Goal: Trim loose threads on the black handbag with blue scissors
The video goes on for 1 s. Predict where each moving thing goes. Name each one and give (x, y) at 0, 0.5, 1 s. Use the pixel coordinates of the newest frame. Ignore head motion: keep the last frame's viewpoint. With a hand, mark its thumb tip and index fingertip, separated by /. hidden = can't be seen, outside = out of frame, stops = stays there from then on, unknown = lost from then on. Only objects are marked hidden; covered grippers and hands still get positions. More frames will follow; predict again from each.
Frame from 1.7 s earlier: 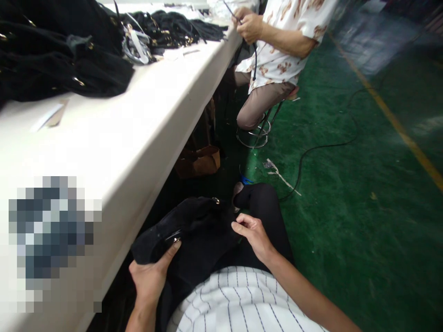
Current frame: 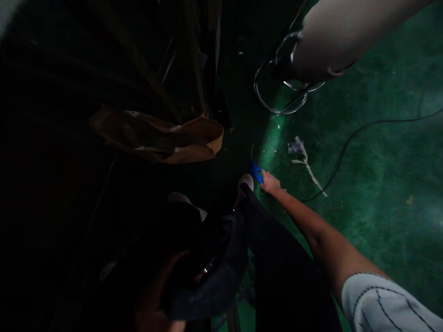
black handbag: (208, 272) (207, 263) (207, 255)
blue scissors: (256, 172) (254, 168) (269, 184)
right hand: (261, 184)/(262, 171) (257, 178)/(259, 169) (273, 195)/(272, 188)

